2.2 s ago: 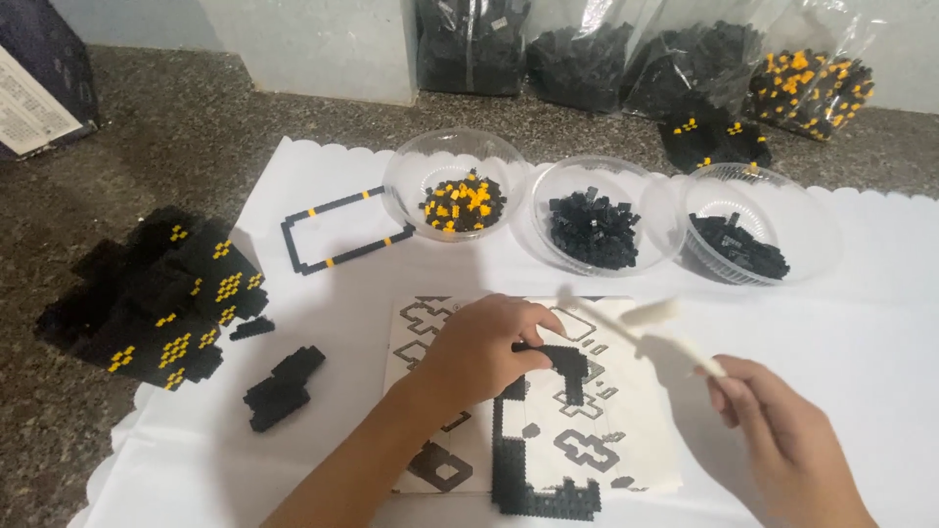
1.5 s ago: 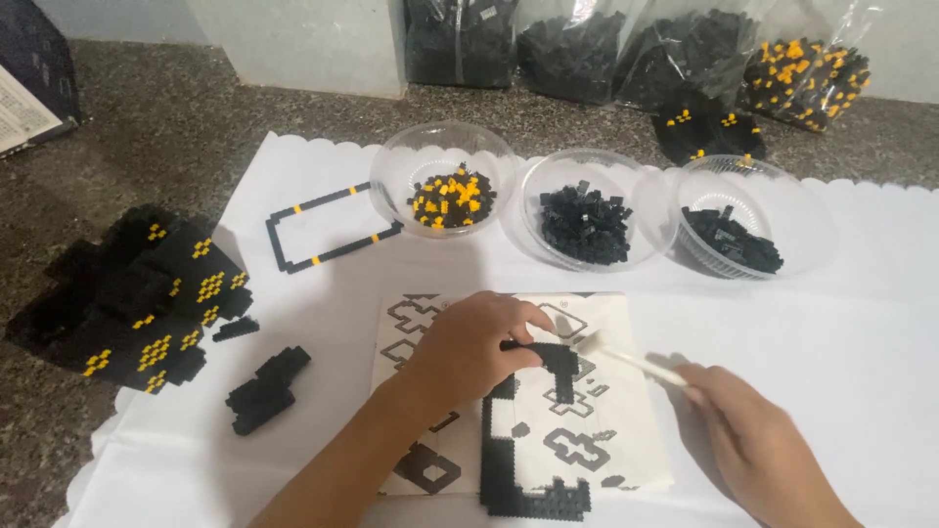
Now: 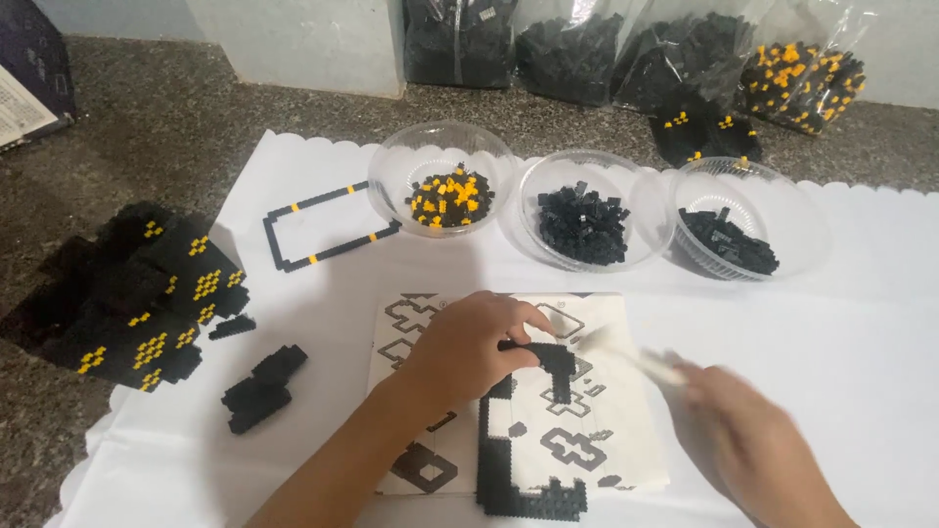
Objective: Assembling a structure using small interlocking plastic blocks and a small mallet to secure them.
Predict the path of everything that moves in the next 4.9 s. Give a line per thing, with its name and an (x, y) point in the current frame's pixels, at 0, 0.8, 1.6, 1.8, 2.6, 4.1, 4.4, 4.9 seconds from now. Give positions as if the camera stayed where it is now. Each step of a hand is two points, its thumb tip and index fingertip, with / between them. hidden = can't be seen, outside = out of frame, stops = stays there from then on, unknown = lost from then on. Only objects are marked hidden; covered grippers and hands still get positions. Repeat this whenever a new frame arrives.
small white mallet: (628, 356) (626, 363) (638, 355) (630, 360) (635, 357) (636, 369) (612, 388) (619, 380)
left hand: (532, 357)/(551, 332) (531, 357)/(551, 334) (531, 357)/(547, 331) (532, 358)/(550, 330) (532, 359)/(546, 329) (497, 339)/(506, 321) (493, 343)/(500, 325) (486, 421)/(520, 323)
right hand: (696, 405)/(674, 369) (680, 423)/(670, 382) (701, 401)/(674, 376) (694, 406)/(672, 388) (701, 406)/(672, 387) (703, 409)/(680, 392) (686, 428)/(659, 394) (692, 414)/(665, 407)

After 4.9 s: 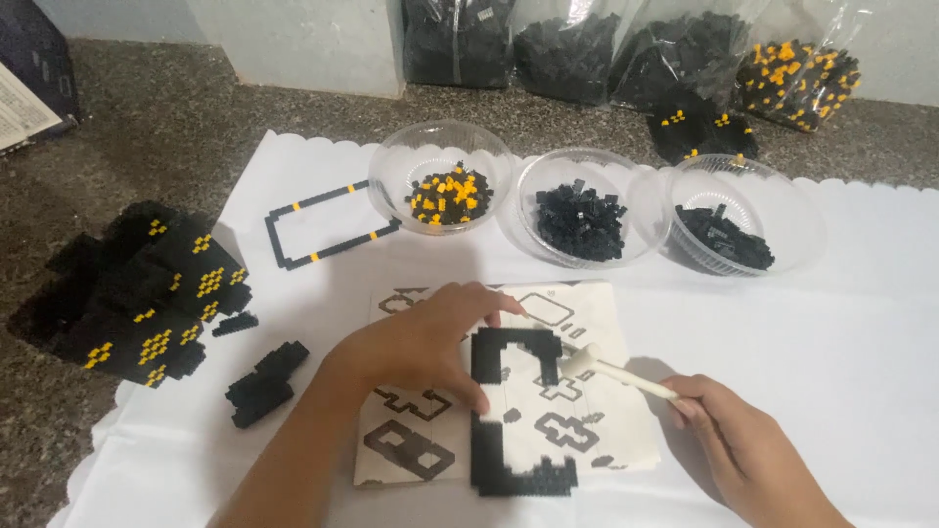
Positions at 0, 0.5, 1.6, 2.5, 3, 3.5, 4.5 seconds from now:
small white mallet: (616, 374) (625, 380) (647, 395) (663, 377) (682, 344) (644, 349) (683, 338)
black C-shaped block assembly: (509, 412) (509, 422) (529, 385) (533, 383) (541, 406) (494, 403) (507, 401)
left hand: (484, 413)/(517, 317) (504, 353)/(523, 312) (501, 357)/(516, 304) (502, 357)/(517, 307) (504, 363)/(499, 306) (506, 338)/(540, 301) (518, 332)/(558, 317)
right hand: (688, 407)/(661, 400) (687, 402)/(646, 411) (704, 411)/(674, 418) (731, 401)/(701, 406) (746, 380)/(725, 363) (648, 364)/(633, 322) (664, 354)/(651, 340)

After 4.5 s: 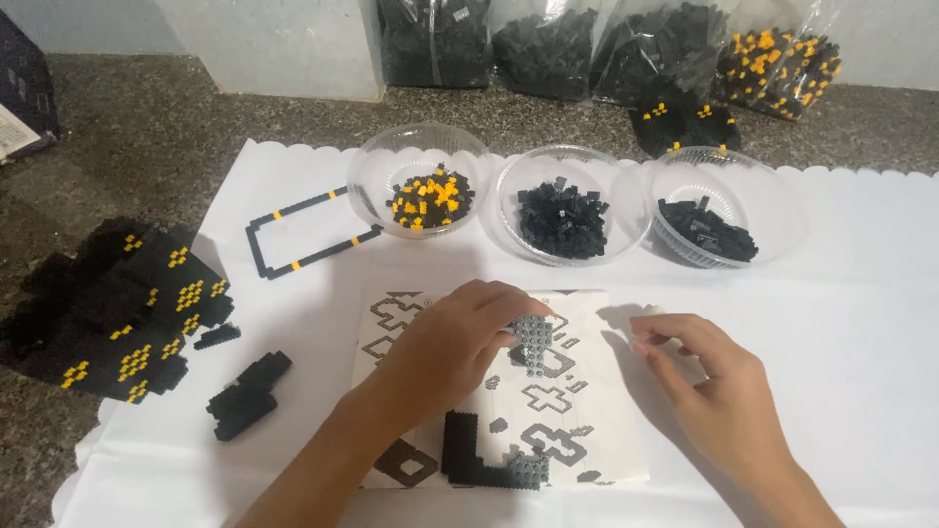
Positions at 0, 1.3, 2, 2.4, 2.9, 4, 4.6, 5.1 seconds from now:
small white mallet: (663, 334) (666, 337) (666, 337) (664, 337) (683, 351) stops
black C-shaped block assembly: (489, 405) (473, 395) (472, 370) (469, 371) (460, 361) (487, 363) (544, 404) (564, 385)
left hand: (499, 335)/(537, 319) (483, 328)/(518, 295) (480, 299)/(485, 256) (473, 287)/(476, 245) (474, 288)/(479, 247) (501, 305)/(496, 277) (560, 351)/(552, 300) (557, 347)/(554, 354)
right hand: (647, 351)/(635, 336) (644, 356)/(634, 336) (646, 355)/(635, 340) (646, 357)/(632, 345) (595, 408)/(579, 387) (599, 454)/(558, 408) (599, 407)/(587, 402) (619, 383)/(615, 384)

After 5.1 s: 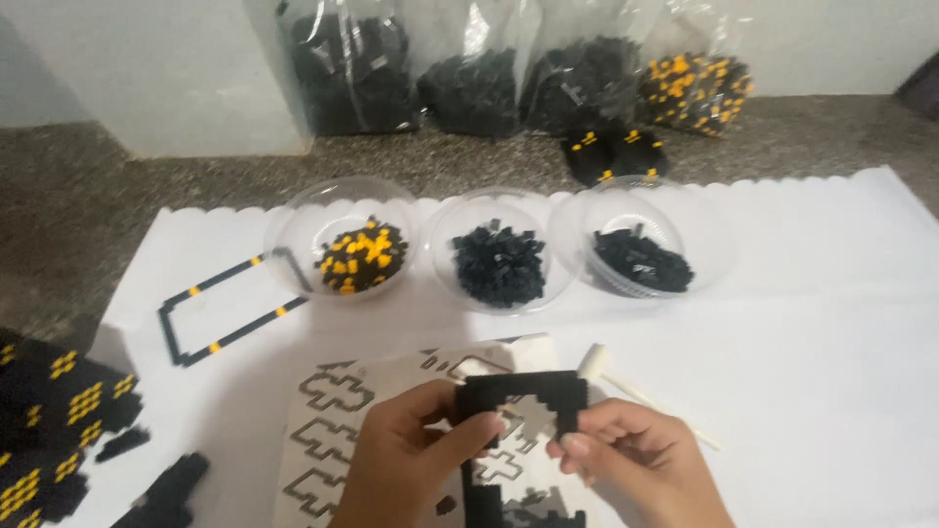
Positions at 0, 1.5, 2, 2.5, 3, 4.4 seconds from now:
black C-shaped block assembly: (511, 452) (441, 363) (542, 315) (506, 380) (468, 415) (478, 418)
small black block: hidden hidden (675, 231) (686, 194) (564, 331) (540, 373)
left hand: (495, 416)/(494, 422) (439, 358)/(455, 345) (495, 295)/(505, 282) (472, 363)/(478, 351) (445, 365)/(453, 346) (457, 364)/(467, 346)
right hand: (570, 438)/(566, 439) (657, 245)/(645, 227) (684, 242)/(663, 234) (683, 204)/(675, 197) (565, 342)/(569, 321) (548, 385)/(544, 350)

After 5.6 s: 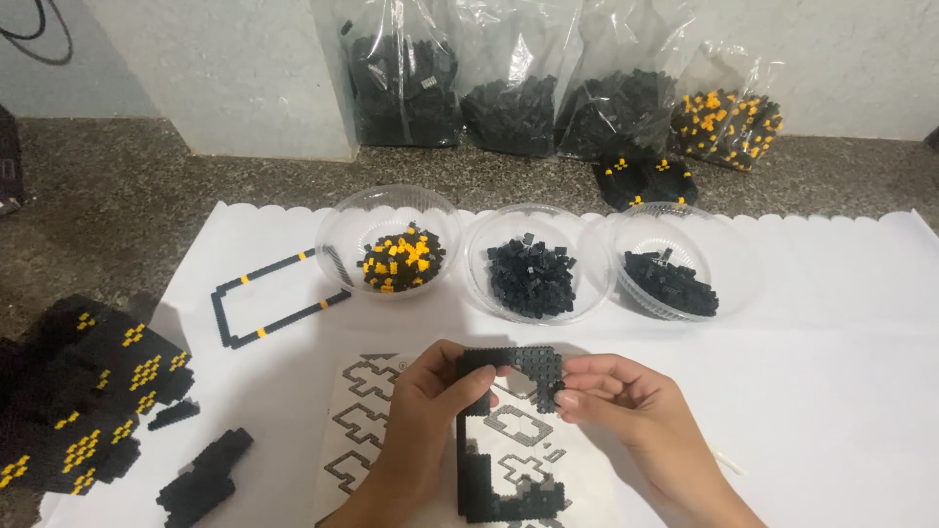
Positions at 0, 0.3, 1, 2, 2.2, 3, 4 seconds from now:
left hand: (490, 374)/(485, 373) (499, 380)/(487, 364) (500, 380)/(491, 346) (498, 376)/(495, 353) (499, 377)/(501, 356) (510, 388)/(519, 350) (507, 382)/(526, 354)

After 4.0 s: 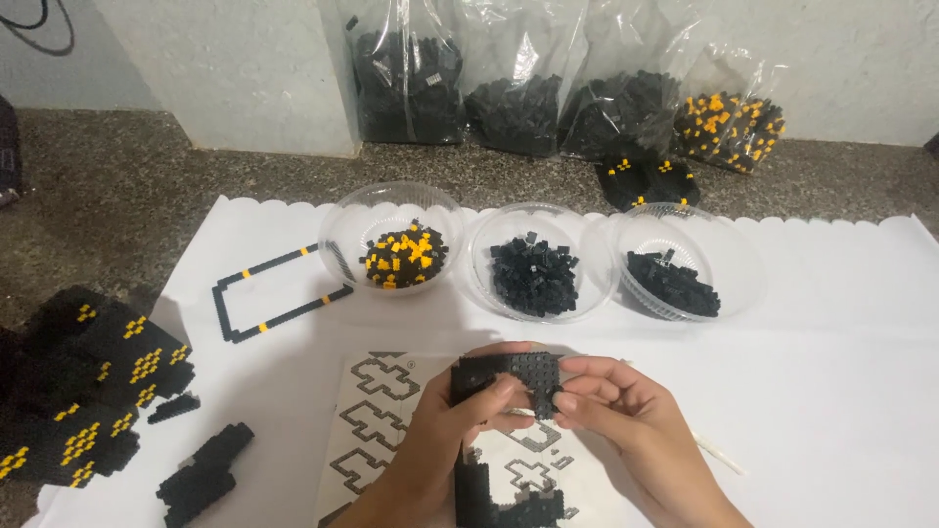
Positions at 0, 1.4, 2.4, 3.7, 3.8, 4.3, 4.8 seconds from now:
small white mallet: (704, 446) (704, 446) (704, 446) (623, 362) (587, 400) (577, 383) (576, 380)
black C-shaped block assembly: (494, 440) (495, 442) (493, 445) (479, 473) stops
left hand: (512, 379)/(531, 352) (508, 372)/(534, 353) (514, 382)/(538, 357) (479, 400)/(483, 378) stops
right hand: (562, 401)/(559, 370) (564, 409)/(560, 373) (559, 411)/(560, 373) (656, 416)/(651, 442) (638, 436)/(643, 466) (618, 421)/(597, 409) (615, 412)/(606, 403)

